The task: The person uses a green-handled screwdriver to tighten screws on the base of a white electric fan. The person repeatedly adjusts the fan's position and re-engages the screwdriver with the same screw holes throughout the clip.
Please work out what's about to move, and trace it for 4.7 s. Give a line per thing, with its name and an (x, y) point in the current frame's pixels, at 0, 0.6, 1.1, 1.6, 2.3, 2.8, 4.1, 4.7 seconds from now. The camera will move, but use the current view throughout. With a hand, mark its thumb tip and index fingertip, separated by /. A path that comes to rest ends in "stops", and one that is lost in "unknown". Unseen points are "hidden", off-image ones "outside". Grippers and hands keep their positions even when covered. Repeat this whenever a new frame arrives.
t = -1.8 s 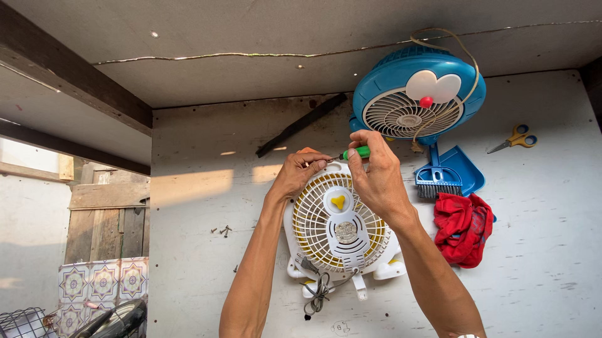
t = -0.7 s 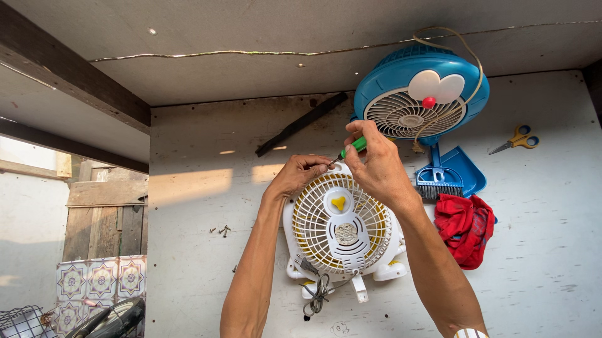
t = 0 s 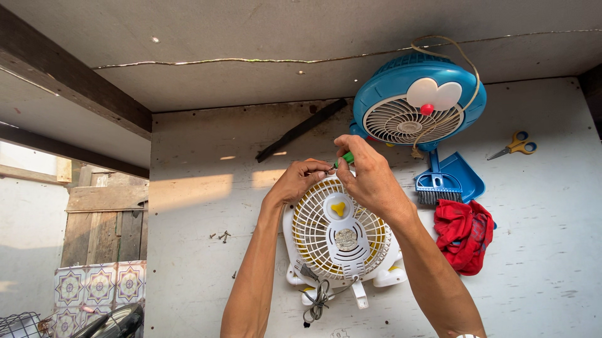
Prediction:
green-handled screwdriver: (346, 159) (345, 158) (350, 158) (354, 157) (354, 157) (353, 157) (343, 163) (334, 167)
left hand: (326, 175)/(333, 171) (326, 178)/(331, 169) (324, 177)/(334, 171) (326, 176)/(334, 173) (326, 169)/(328, 170) (322, 169)/(327, 167) (318, 179)/(328, 170) (315, 172)/(323, 165)
right hand: (340, 162)/(338, 143) (337, 164)/(334, 146) (346, 161)/(345, 141) (350, 160)/(349, 141) (351, 160)/(350, 141) (349, 158)/(348, 141) (337, 167)/(335, 152) (326, 170)/(335, 161)

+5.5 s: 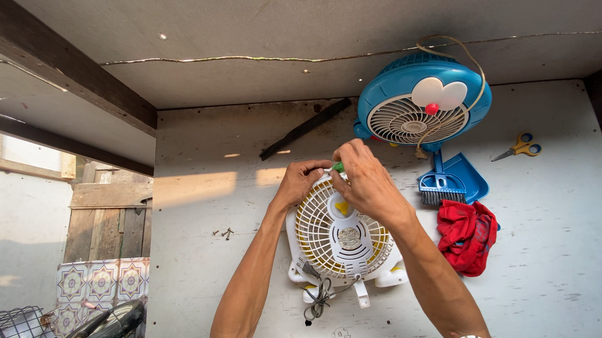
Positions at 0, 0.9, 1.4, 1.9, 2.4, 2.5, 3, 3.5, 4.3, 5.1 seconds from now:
green-handled screwdriver: (338, 167) (344, 168) (341, 170) (337, 168) (339, 170) (341, 171) (337, 173) (336, 173) (339, 173) (270, 227)
left hand: (323, 171)/(330, 165) (322, 171)/(329, 166) (322, 171)/(330, 166) (323, 172)/(330, 166) (321, 172)/(330, 167) (322, 173)/(329, 168) (322, 177)/(330, 171) (321, 178)/(328, 172) (316, 177)/(324, 169) (250, 212)/(253, 205)
right hand: (331, 172)/(341, 164) (334, 173)/(342, 166) (335, 171)/(346, 167) (331, 176)/(335, 165) (330, 171)/(338, 167) (334, 171)/(345, 169) (329, 175)/(340, 172) (329, 183)/(333, 172) (328, 178)/(330, 163) (261, 233)/(264, 218)

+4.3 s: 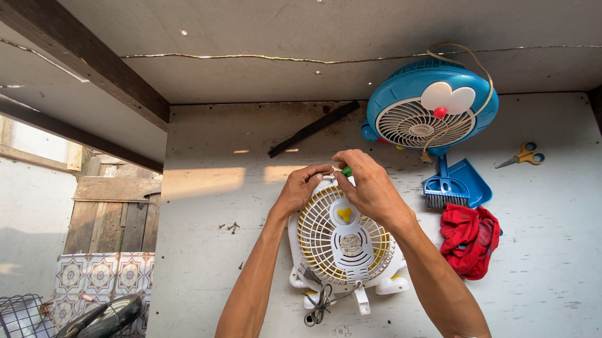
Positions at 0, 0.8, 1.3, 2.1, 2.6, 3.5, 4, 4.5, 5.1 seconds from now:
green-handled screwdriver: (345, 171) (276, 220) (242, 232) (226, 228) (261, 215) (395, 185) (421, 187) (429, 196) (427, 196)
small dark screw: hidden hidden hidden (227, 228) (254, 206) (357, 172) (376, 179) (381, 194) (377, 195)
left hand: (322, 175)/(330, 168) (255, 207)/(259, 200) (223, 227)/(222, 219) (225, 230)/(225, 226) (250, 204)/(254, 195) (350, 174)/(356, 168) (371, 182)/(372, 177) (378, 196)/(380, 192) (375, 194)/(379, 187)
right hand: (334, 176)/(336, 161) (267, 225)/(271, 211) (234, 238)/(237, 224) (219, 230)/(221, 220) (252, 216)/(258, 205) (388, 182)/(396, 171) (415, 182)/(421, 171) (424, 190)/(428, 180) (421, 190)/(425, 181)

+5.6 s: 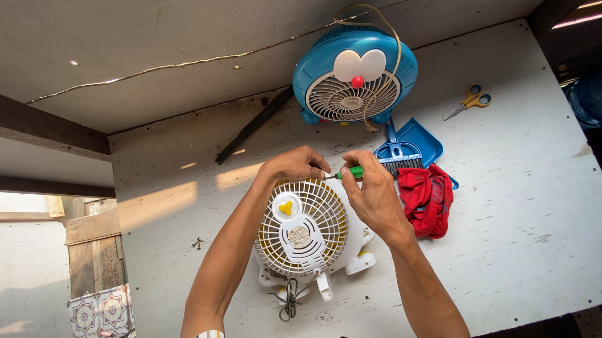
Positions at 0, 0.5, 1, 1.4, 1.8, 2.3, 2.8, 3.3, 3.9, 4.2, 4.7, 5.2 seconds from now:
green-handled screwdriver: (351, 173) (338, 175) (332, 176) (335, 175) (336, 173) (338, 174) (344, 170) (337, 172) (264, 215) (259, 217) (260, 212) (254, 217)
white and yellow electric fan: (307, 231) (307, 231) (308, 231) (309, 231) (307, 230) (309, 230) (308, 230) (308, 227) (306, 226) (308, 223) (304, 207) (304, 201)
left hand: (324, 177)/(330, 171) (324, 178)/(329, 171) (324, 181)/(325, 173) (322, 179)/(329, 171) (320, 178)/(327, 172) (324, 178)/(328, 172) (319, 175)/(330, 167) (295, 161)/(299, 153) (249, 223)/(246, 211) (251, 222)/(256, 210) (248, 205)/(253, 193) (242, 204)/(246, 189)
right hand: (342, 171)/(345, 160) (327, 180)/(333, 165) (324, 177)/(337, 173) (324, 185)/(329, 162) (326, 176)/(336, 169) (324, 175)/(337, 167) (331, 171)/(341, 163) (326, 171)/(334, 163) (255, 221)/(259, 211) (250, 222)/(255, 213) (250, 217)/(254, 208) (245, 222)/(247, 213)

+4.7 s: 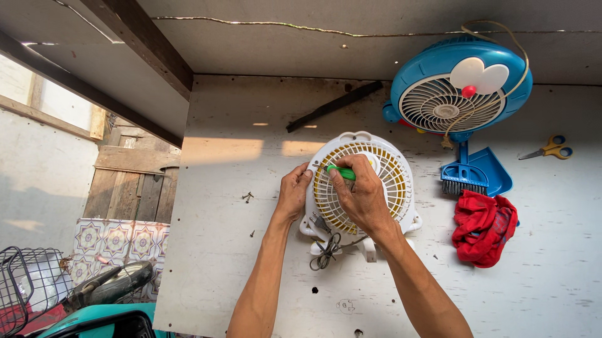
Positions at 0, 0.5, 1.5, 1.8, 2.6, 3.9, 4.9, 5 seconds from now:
green-handled screwdriver: (341, 172) (335, 175) (259, 239) (262, 242) (322, 226) (324, 224) (314, 223) (312, 223)
small dark screw: (252, 234) (252, 234) (234, 252) (234, 254) (300, 224) (307, 221) hidden hidden
left hand: (311, 171)/(317, 162) (308, 167)/(313, 156) (248, 249)/(246, 238) (249, 246)/(249, 241) (303, 217)/(306, 214) stops
right hand: (332, 173)/(337, 167) (325, 176)/(329, 169) (253, 244)/(257, 236) (255, 248)/(260, 241) (315, 228)/(319, 219) (315, 226)/(320, 219) (306, 228)/(315, 218) (309, 228)/(314, 219)

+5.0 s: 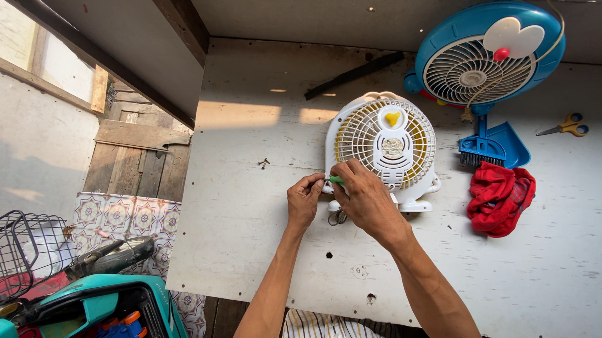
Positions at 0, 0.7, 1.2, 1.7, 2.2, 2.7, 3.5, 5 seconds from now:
right hand: (333, 185)/(338, 176) (330, 184)/(342, 182) (329, 184)/(330, 170) (331, 183)/(334, 163) (328, 177)/(340, 175) (327, 180)/(328, 170) (326, 175)/(339, 171) (327, 175)/(332, 168)

